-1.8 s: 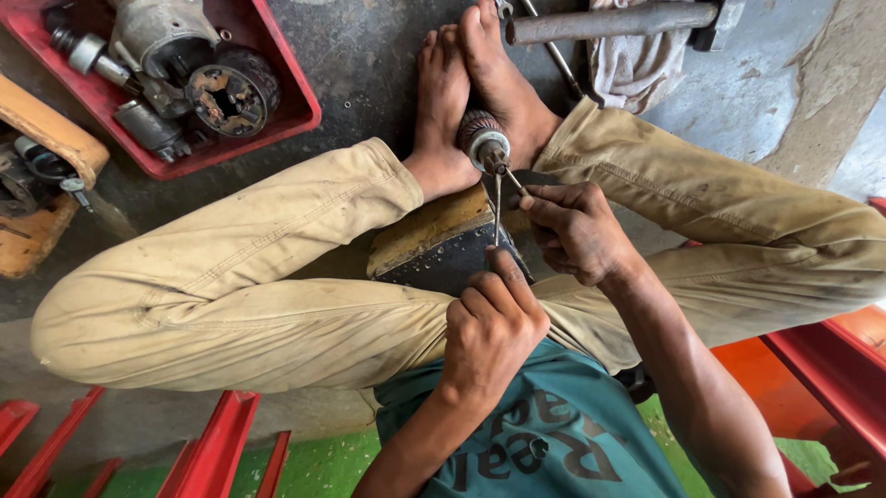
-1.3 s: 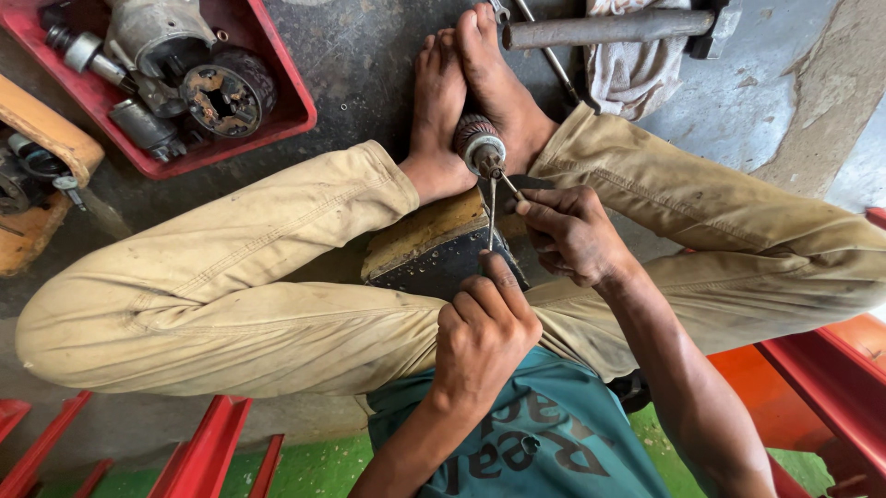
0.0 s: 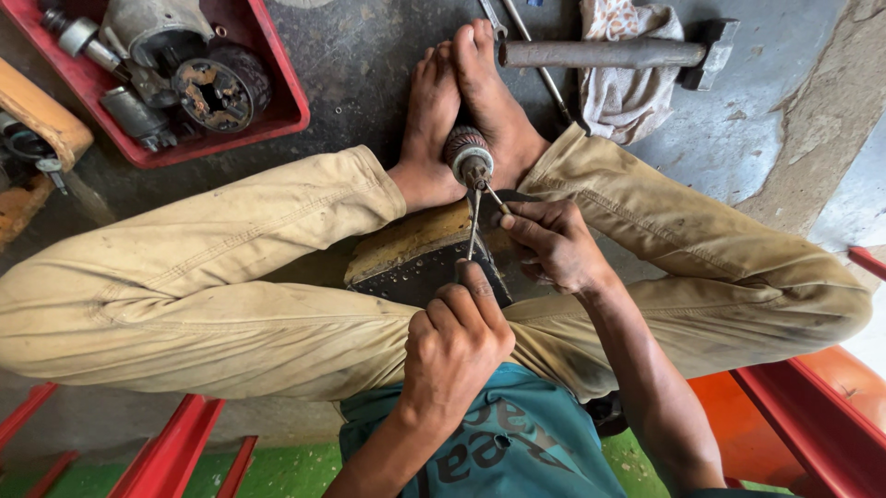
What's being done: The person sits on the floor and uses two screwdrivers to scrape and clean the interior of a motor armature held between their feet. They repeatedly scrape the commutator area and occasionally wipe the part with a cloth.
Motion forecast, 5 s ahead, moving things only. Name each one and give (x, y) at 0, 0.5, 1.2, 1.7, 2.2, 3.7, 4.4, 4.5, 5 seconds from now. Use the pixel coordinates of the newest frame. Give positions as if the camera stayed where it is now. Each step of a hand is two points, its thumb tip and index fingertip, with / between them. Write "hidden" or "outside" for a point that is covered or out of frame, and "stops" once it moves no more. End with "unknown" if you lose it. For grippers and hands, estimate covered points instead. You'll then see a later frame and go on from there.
green-handled screwdriver: (468, 259) (443, 262) (469, 246) (472, 252) (482, 242) (454, 257) (460, 246) (464, 254) (437, 270)
small yellow-handled screwdriver: (505, 210) (480, 213) (513, 219) (518, 213) (526, 188) hidden (485, 221) (488, 216) (459, 240)
left hand: (459, 279)/(452, 262) (439, 281)/(432, 263) (463, 268)/(450, 259) (464, 266)/(456, 275) (475, 264)/(468, 272) (452, 289)/(453, 253) (466, 268)/(456, 274) (466, 279)/(461, 287) (453, 301)/(434, 277)
right hand: (509, 216)/(499, 228) (485, 226)/(482, 236) (512, 237)/(510, 209) (515, 226)/(517, 210) (536, 203)/(536, 218) (481, 240)/(496, 233) (478, 230)/(487, 233) (486, 229)/(491, 231) (465, 261)/(462, 227)

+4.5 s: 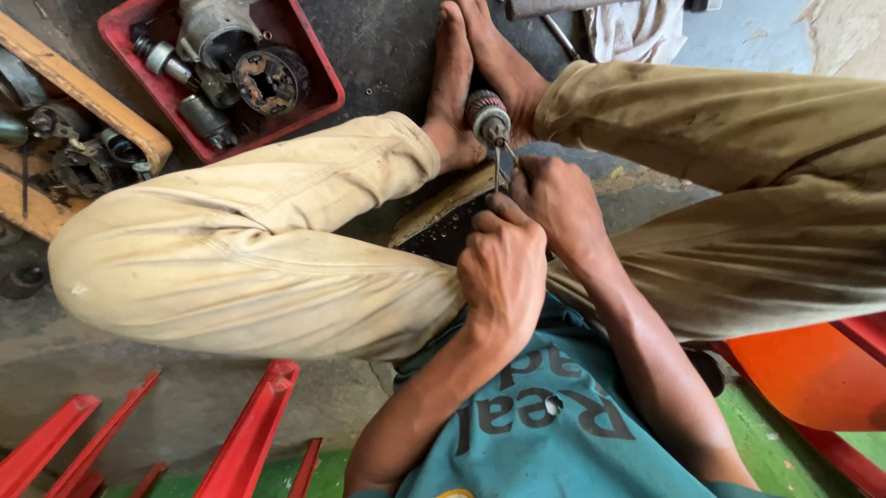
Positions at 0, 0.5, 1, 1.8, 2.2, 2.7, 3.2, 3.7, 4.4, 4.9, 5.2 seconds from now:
green-handled screwdriver: (496, 190) (472, 207) (478, 207) (488, 190) (493, 184) (487, 181) (493, 185) (497, 171) (484, 168) (483, 149) (475, 171)
small yellow-handled screwdriver: (516, 163) (491, 190) (505, 182) (525, 174) (523, 165) (520, 163) (529, 171) (549, 136) (563, 129) (558, 127) (540, 139)
left hand: (501, 213)/(497, 222) (490, 235)/(470, 215) (484, 235)/(468, 214) (494, 210)/(479, 197) (502, 219)/(484, 194) (492, 210)/(475, 188) (497, 219)/(481, 193) (522, 193)/(509, 191) (515, 197)/(510, 204) (517, 174)/(514, 188) (499, 204)/(496, 209)
right hand: (516, 174)/(521, 180) (499, 207)/(493, 179) (511, 202)/(511, 173) (530, 183)/(521, 168) (523, 168)/(514, 164) (522, 169)/(518, 164) (532, 179)/(523, 174) (546, 156)/(545, 128) (555, 150)/(553, 120) (553, 148)/(554, 118) (533, 161)/(533, 127)

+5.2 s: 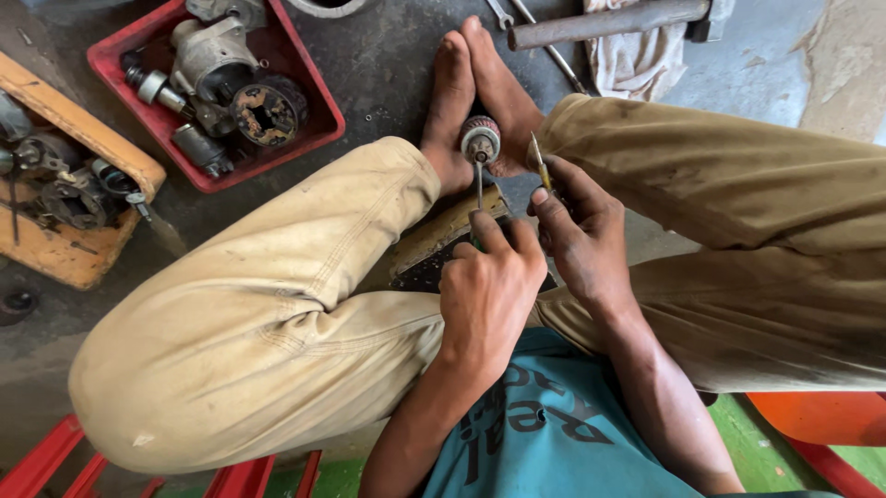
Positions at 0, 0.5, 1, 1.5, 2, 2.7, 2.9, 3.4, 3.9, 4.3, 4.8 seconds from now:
green-handled screwdriver: (480, 208) (481, 219) (482, 220) (480, 231) (502, 232) (495, 230) (491, 230) (487, 228) (496, 227) (491, 223) (465, 242)
small yellow-handled screwdriver: (544, 173) (513, 190) (513, 194) (505, 193) (523, 188) (523, 184) (519, 181) (511, 177) (527, 187) (551, 194) (576, 167)
left hand: (504, 240)/(501, 246) (502, 255)/(499, 251) (504, 252)/(503, 249) (489, 263)/(473, 239) (511, 268)/(493, 238) (498, 259)/(484, 237) (494, 260)/(480, 238) (490, 262)/(474, 234) (497, 253)/(482, 235) (499, 244)/(493, 218) (463, 271)/(456, 240)
right hand: (537, 196)/(537, 161) (518, 207)/(522, 183) (518, 214)/(520, 188) (511, 213)/(510, 201) (528, 205)/(535, 201) (524, 201)/(527, 186) (521, 207)/(519, 179) (516, 203)/(509, 171) (527, 207)/(528, 185) (551, 209)/(551, 180) (578, 181)/(567, 155)

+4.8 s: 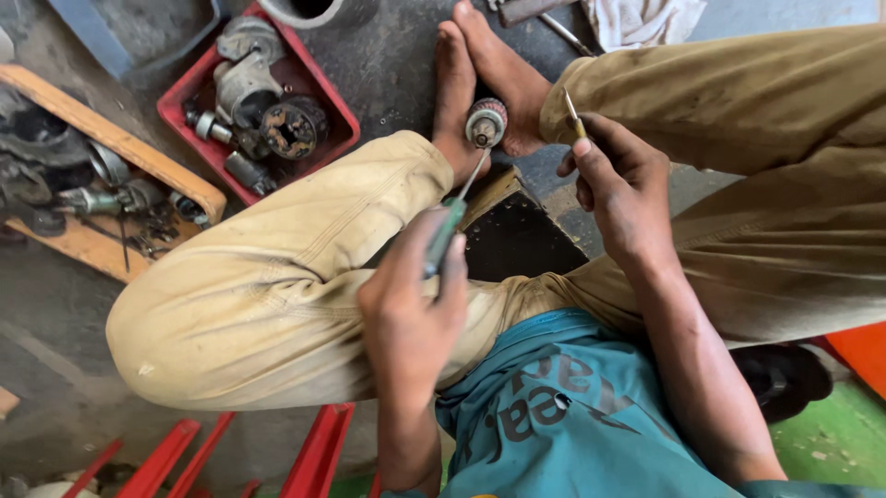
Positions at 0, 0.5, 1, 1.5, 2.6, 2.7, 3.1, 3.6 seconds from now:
green-handled screwdriver: (453, 212) (422, 172) (429, 145) (434, 146) (456, 149) (459, 154) (457, 152) (446, 172)
small yellow-handled screwdriver: (579, 127) (507, 101) hidden hidden hidden hidden hidden hidden
left hand: (455, 241)/(442, 210) (423, 175)/(403, 153) (439, 140)/(420, 120) (445, 144)/(425, 126) (479, 144)/(446, 132) (482, 146)/(447, 140) (479, 133)/(462, 128) (451, 163)/(431, 166)
right hand: (581, 142)/(569, 117) (484, 137)/(496, 88) (470, 132)/(476, 98) (475, 132)/(476, 99) (471, 138)/(476, 101) (469, 140)/(474, 103) (468, 137)/(474, 103) (476, 134)/(475, 102)

